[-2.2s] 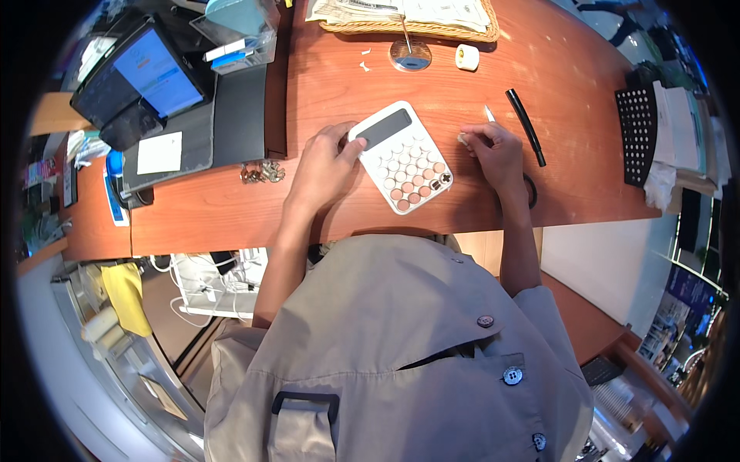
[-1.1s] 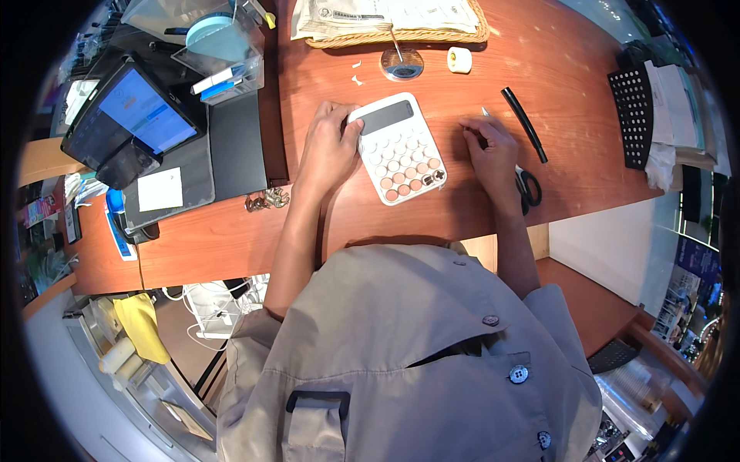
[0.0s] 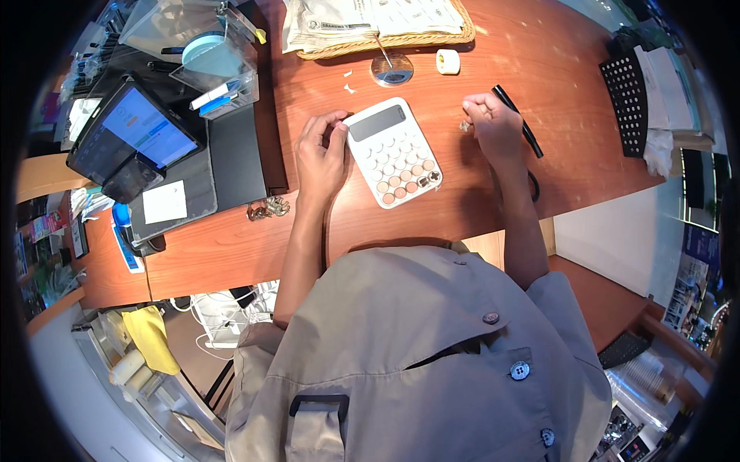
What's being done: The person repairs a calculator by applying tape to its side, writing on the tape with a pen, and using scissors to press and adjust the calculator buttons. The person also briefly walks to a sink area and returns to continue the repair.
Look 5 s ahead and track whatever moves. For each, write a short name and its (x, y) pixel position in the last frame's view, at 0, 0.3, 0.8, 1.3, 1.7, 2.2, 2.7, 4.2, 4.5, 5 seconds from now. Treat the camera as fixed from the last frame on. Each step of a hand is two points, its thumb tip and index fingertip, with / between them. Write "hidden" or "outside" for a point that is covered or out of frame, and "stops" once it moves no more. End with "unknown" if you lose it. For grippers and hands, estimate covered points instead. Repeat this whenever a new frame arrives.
roll of white tape: (447, 61) (443, 59) (402, 103) (384, 128) (375, 128) (371, 133) (351, 117) (373, 107) (370, 146) (366, 158)
left hand: (341, 124)/(343, 116) (341, 123)/(342, 114) (373, 110)/(377, 87) (362, 112)/(384, 106) (357, 119)/(383, 111) (356, 125)/(373, 107) (380, 130)/(354, 118) (380, 122)/(374, 103) (364, 120)/(357, 113) (351, 129)/(343, 123)
right hand: (469, 101)/(468, 104) (438, 65)/(448, 68) (406, 117)/(412, 108) (387, 137)/(389, 130) (385, 138)/(378, 131) (386, 146)/(374, 128) (398, 116)/(389, 96) (397, 116)/(395, 125) (383, 131)/(376, 104) (373, 164)/(365, 123)

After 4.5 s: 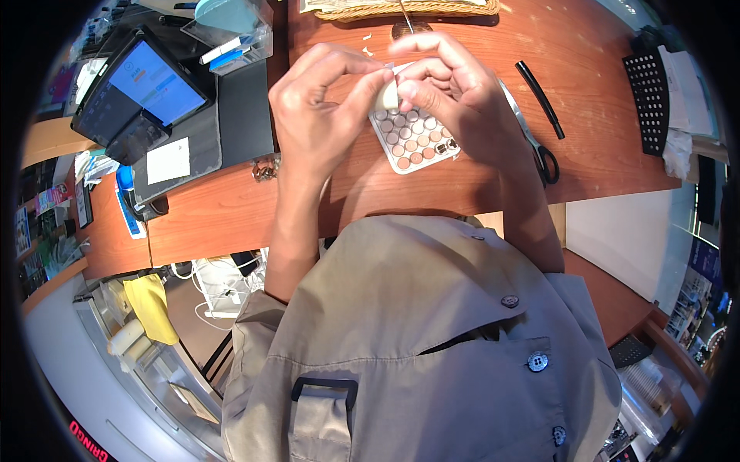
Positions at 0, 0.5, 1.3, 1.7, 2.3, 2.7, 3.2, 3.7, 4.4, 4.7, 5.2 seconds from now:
roll of white tape: (388, 95) (384, 107) (409, 208) (406, 203) (410, 193) (407, 196) (401, 196) (376, 196) (379, 197) (406, 196) (403, 193)
left hand: (383, 74)/(376, 66) (368, 83)/(361, 77) (398, 188)/(398, 181) (392, 178)/(390, 165) (393, 161)/(374, 140) (390, 165)/(370, 146) (385, 167)/(366, 152) (360, 165)/(344, 153) (376, 170)/(358, 151) (394, 171)/(373, 147) (393, 157)/(371, 140)
right hand: (402, 86)/(396, 60) (391, 120)/(384, 76) (407, 218)/(419, 207) (406, 209)/(418, 205) (408, 195)/(419, 190) (410, 199)/(419, 194) (442, 183)/(436, 191) (452, 183)/(463, 188) (452, 185)/(461, 187) (423, 209)/(431, 195) (407, 204)/(418, 191)

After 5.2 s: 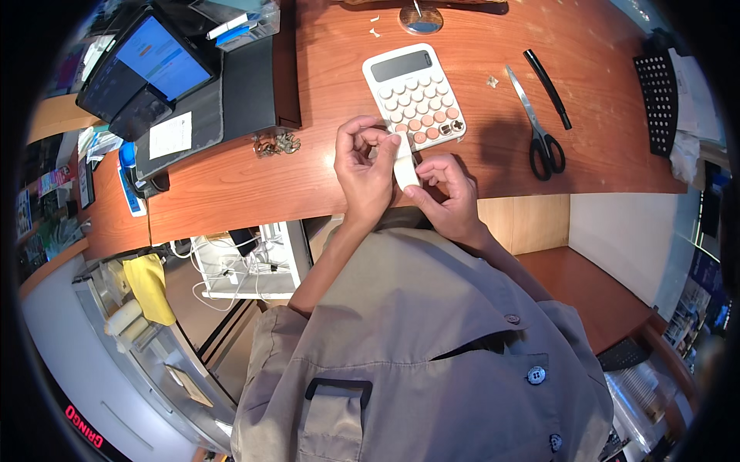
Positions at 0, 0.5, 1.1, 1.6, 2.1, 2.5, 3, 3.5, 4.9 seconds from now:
roll of white tape: (406, 173) (406, 174) (384, 180) (414, 171) (418, 170) (417, 172) (417, 172) (417, 173) (423, 183)
left hand: (396, 136)/(375, 118) (389, 133)/(373, 117) (368, 146)/(351, 131) (393, 133)/(376, 117) (393, 124)/(380, 118) (396, 126)/(387, 119) (396, 127)/(387, 114) (406, 136)/(387, 113) (402, 119)/(383, 78)
right hand: (409, 185)/(421, 171) (410, 183)/(418, 177) (414, 193)/(433, 192) (410, 179)/(427, 176) (413, 174)/(427, 175) (413, 176)/(427, 178) (413, 173)/(426, 175) (416, 171)/(422, 169) (421, 172)/(430, 168)

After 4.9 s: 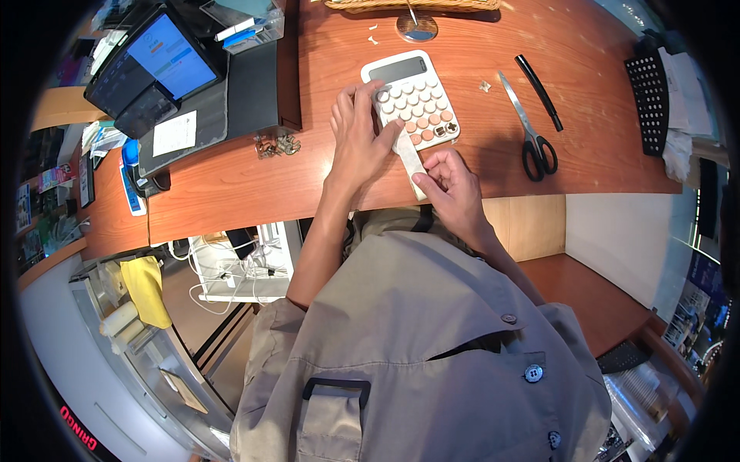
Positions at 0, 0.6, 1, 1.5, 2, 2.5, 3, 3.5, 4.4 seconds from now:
white calculator with round keys: (410, 100) (405, 97) (395, 94) stops
black marker pen: (541, 91) (541, 91) (541, 86) (485, 163) (473, 169) (492, 117) (446, 103) (438, 103) (434, 106)
left hand: (398, 123)/(380, 84) (372, 67)/(372, 59) (355, 95)/(346, 79) (445, 186)/(433, 183) (434, 204)/(420, 207) (370, 147)/(371, 142) (395, 143)/(382, 122) stops
right hand: (417, 174)/(426, 170) (556, 144)/(556, 142) (550, 104)/(559, 98) (453, 167)/(462, 163) (434, 172)/(452, 183) (463, 108)/(463, 102) (420, 114)/(421, 103) (416, 121)/(418, 115) (410, 123)/(411, 118)

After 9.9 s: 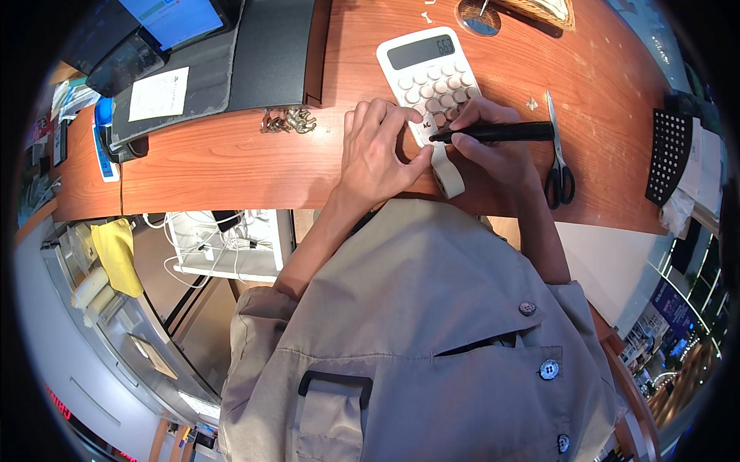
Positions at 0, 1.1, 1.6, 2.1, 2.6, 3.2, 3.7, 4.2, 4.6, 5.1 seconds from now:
white calculator with round keys: (429, 83) (429, 83) (429, 83) (429, 83) (427, 98) (390, 137) (416, 161) stops
roll of white tape: (449, 180) (449, 180) (449, 180) (449, 180) (432, 174) (475, 152) (480, 158) (493, 149) (496, 143) (497, 142)
black marker pen: (494, 133) (537, 126) (507, 178) (556, 194) (582, 99) (578, 107) stops
black-handled scissors: (557, 156) (557, 156) (557, 156) (557, 156) (557, 156) (555, 160) (522, 239) (475, 231) (471, 225) (471, 223)
left hand: (424, 148)/(416, 119) (420, 147)/(409, 111) (430, 170)/(434, 115) (437, 163)/(463, 105) (392, 54)/(379, 55) (352, 161)/(330, 139) (500, 175)/(509, 159) (497, 159)/(504, 156) (507, 148)/(511, 146) (507, 147)/(510, 145)
right hand: (454, 138)/(455, 130) (495, 124)/(497, 115) (466, 176)/(462, 161) (513, 179)/(514, 178) (578, 110)/(588, 101) (548, 189)/(558, 165) (519, 269)/(517, 233) (476, 260)/(473, 226) (470, 253)/(469, 218) (470, 250)/(469, 218)

